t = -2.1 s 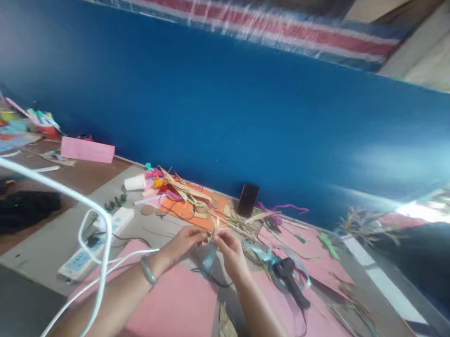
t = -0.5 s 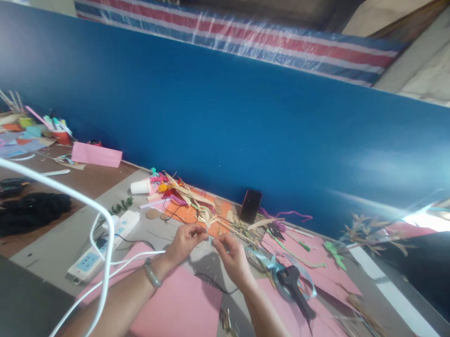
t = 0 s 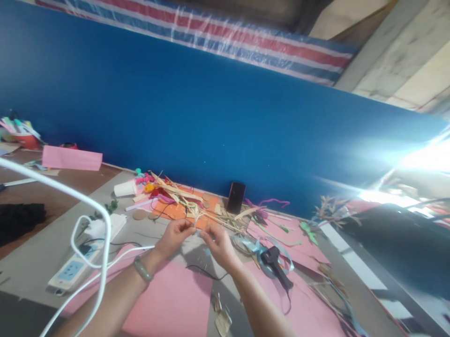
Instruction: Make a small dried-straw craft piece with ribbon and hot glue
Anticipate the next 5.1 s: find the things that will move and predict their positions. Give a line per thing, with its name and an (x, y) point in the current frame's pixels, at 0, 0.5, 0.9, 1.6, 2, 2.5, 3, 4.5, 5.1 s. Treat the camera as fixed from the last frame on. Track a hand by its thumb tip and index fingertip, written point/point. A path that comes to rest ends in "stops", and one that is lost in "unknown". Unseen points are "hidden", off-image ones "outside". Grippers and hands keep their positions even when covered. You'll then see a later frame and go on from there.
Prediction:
small dried-straw flower: (197, 215) (192, 213) (189, 212) (186, 214) (187, 214) (186, 214) (187, 214) (187, 216) (188, 218)
light blue ribbon: (199, 232) (211, 230) (201, 228) (203, 231) (203, 229) (202, 230) stops
black-handled scissors: hidden hidden hidden (352, 329) (345, 325) (357, 318) (331, 287) (224, 282) (224, 283)
left hand: (196, 229)/(193, 232) (192, 226)/(190, 229) (191, 225)/(188, 227) (189, 223)/(185, 226) (188, 224)/(185, 227) (188, 224)/(185, 226) (190, 224)/(187, 227) (193, 225)/(188, 228) (196, 230)/(191, 232)
right hand: (201, 230)/(204, 240) (258, 236)/(252, 235) (329, 279)/(327, 291) (352, 306)/(361, 326) outside/(347, 336) (362, 315)/(371, 336) (340, 296)/(324, 294) (224, 287)/(228, 279) (221, 287)/(221, 272)

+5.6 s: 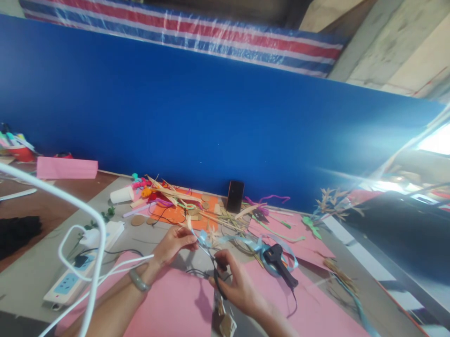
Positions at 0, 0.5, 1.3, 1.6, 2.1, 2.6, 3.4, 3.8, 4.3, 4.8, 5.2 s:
black-handled scissors: (217, 275) (213, 268) (216, 265) (216, 266) (218, 267) (215, 267) (214, 264) stops
right hand: (216, 278)/(217, 261) (215, 274)/(213, 261) (216, 273)/(217, 266) (215, 273)/(218, 268) (217, 276)/(220, 269) (212, 278)/(216, 266) (208, 274)/(216, 263) (205, 274)/(215, 262) (207, 271)/(215, 260) stops

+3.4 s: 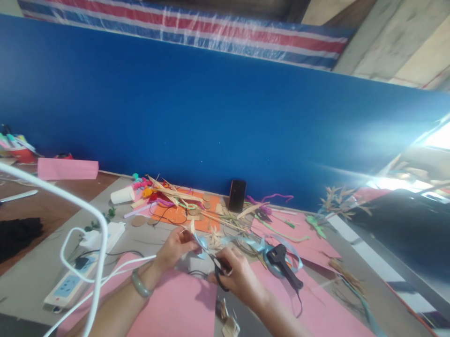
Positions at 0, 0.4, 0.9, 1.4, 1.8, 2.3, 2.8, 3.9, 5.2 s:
black-handled scissors: (217, 266) (214, 265) (216, 264) (217, 264) (217, 263) (217, 264) (218, 264) (215, 263) (238, 273)
right hand: (210, 276)/(219, 265) (207, 276)/(217, 264) (209, 273)/(217, 261) (209, 277)/(219, 263) (211, 274)/(218, 262) (211, 275)/(216, 261) (213, 268)/(217, 261) (207, 275)/(215, 258) (252, 282)/(244, 270)

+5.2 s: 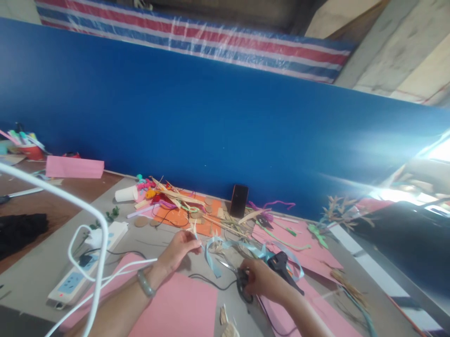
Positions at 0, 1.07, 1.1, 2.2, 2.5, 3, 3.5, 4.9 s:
small dried-straw flower: (193, 228) (194, 229) (194, 229) (197, 228) (198, 229) (201, 234) (203, 236) (204, 241)
light blue ribbon: (210, 256) (208, 242) (208, 242) (207, 257) (208, 259) stops
right hand: (253, 289)/(244, 277) (204, 249)/(203, 254) (204, 249)/(203, 254) (201, 246)/(201, 254) (202, 246)/(202, 257) (212, 248)/(216, 260) (217, 252)/(211, 252) (228, 246)/(230, 267)

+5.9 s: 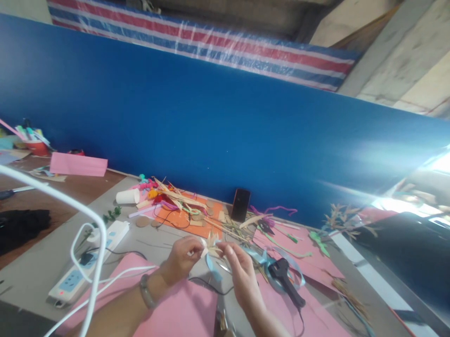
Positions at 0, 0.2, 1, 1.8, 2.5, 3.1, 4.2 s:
small dried-straw flower: (206, 245) (207, 238) (217, 244) (250, 228) (308, 254) (303, 250) (243, 233)
left hand: (204, 250)/(201, 255) (205, 250)/(201, 251) (211, 272)/(210, 245) (192, 241)/(194, 242) (189, 242)/(192, 248) (186, 233)/(190, 244) (182, 233)/(184, 240)
right hand: (227, 244)/(217, 249) (213, 250)/(209, 253) (223, 255)/(222, 261) (260, 232)/(261, 237) (311, 264)/(315, 274) (311, 260)/(310, 266) (252, 241)/(250, 242)

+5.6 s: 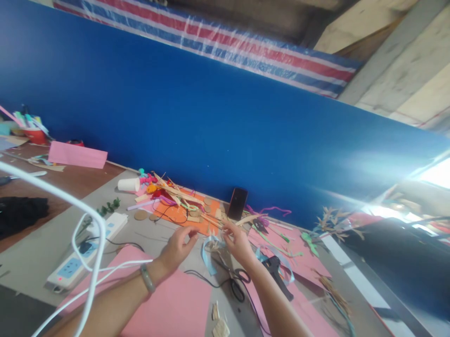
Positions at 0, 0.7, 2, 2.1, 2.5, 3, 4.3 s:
small dried-straw flower: (221, 217) (212, 219) (191, 219) (190, 218) (191, 216) (190, 219) (194, 221)
light blue ribbon: (206, 257) (204, 237) (200, 232) (200, 232) (200, 231) (202, 230) (205, 236)
left hand: (196, 236)/(197, 232) (202, 239)/(204, 241) (194, 226)/(189, 235) (193, 225)/(189, 233) (194, 225)/(190, 230) (196, 228)/(191, 233) (200, 230)/(194, 232)
right hand: (222, 231)/(221, 229) (219, 228)/(217, 229) (232, 231)/(231, 238) (231, 231)/(226, 232) (229, 230)/(228, 234) (221, 248)/(217, 238) (210, 237)/(207, 240)

